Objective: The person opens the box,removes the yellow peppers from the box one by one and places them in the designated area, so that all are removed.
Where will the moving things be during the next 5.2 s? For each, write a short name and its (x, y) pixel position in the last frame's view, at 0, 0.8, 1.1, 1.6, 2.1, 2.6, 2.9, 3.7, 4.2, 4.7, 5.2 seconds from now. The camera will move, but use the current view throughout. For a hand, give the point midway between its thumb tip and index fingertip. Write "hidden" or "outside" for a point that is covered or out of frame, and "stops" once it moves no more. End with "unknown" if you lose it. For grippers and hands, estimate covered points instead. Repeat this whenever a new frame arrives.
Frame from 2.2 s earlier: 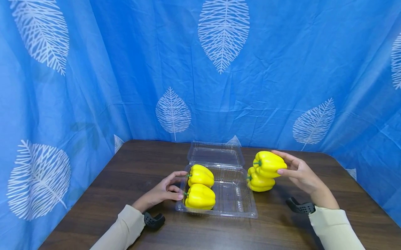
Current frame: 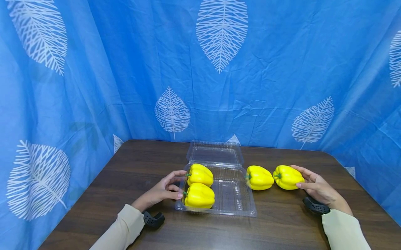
right hand: (297, 176) (295, 178) (295, 177) (297, 172) (306, 164) (304, 157) (296, 156) (279, 155) (266, 159) (251, 165) (238, 174)

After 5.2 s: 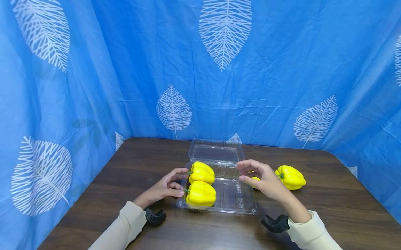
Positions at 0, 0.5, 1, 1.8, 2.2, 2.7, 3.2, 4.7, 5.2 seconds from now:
right hand: (240, 172) (232, 178) (225, 184) (212, 188) (209, 190) (207, 193) (207, 193) (208, 188) (208, 186)

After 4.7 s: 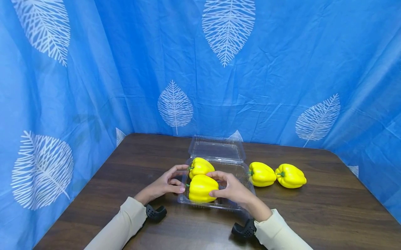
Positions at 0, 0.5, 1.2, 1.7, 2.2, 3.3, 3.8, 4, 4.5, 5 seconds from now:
yellow bell pepper: (203, 188) (203, 188) (202, 188) (202, 186) (205, 186) (227, 189) (239, 190) (244, 190) (256, 189) (263, 191)
right hand: (209, 185) (209, 183) (209, 182) (208, 183) (211, 183) (233, 184) (247, 185) (251, 185) (264, 185) (273, 188)

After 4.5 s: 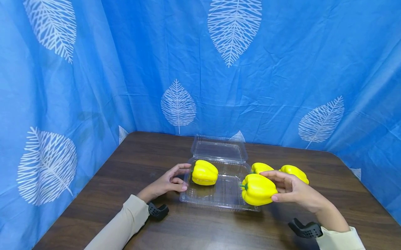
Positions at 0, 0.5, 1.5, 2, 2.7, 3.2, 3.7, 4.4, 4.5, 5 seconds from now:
yellow bell pepper: (259, 190) (267, 191) (278, 194) (273, 196) (270, 196) stops
right hand: (267, 186) (276, 189) (285, 191) (281, 195) (278, 195) (276, 195) (278, 194) (281, 187) (280, 185) (275, 178)

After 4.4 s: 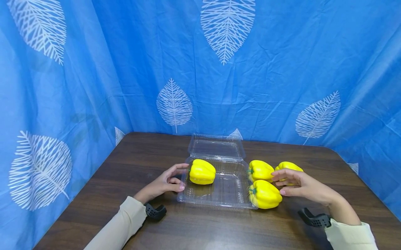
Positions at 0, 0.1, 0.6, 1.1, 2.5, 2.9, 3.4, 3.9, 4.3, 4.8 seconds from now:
right hand: (278, 184) (277, 182) (272, 175) (263, 172) (240, 168) (231, 166) (222, 164) (215, 160) (213, 162) (211, 166)

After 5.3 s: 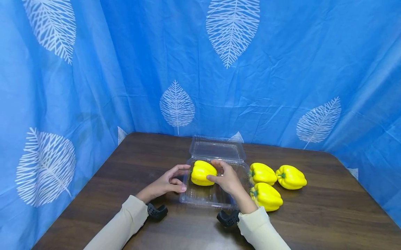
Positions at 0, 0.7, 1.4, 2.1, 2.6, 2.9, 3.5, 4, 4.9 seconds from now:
yellow bell pepper: (203, 174) (203, 174) (204, 175) (204, 174) (210, 171) (220, 167) (237, 164) (245, 163) (263, 172)
right hand: (211, 170) (209, 174) (209, 174) (210, 173) (216, 169) (226, 165) (244, 162) (252, 162) (272, 170)

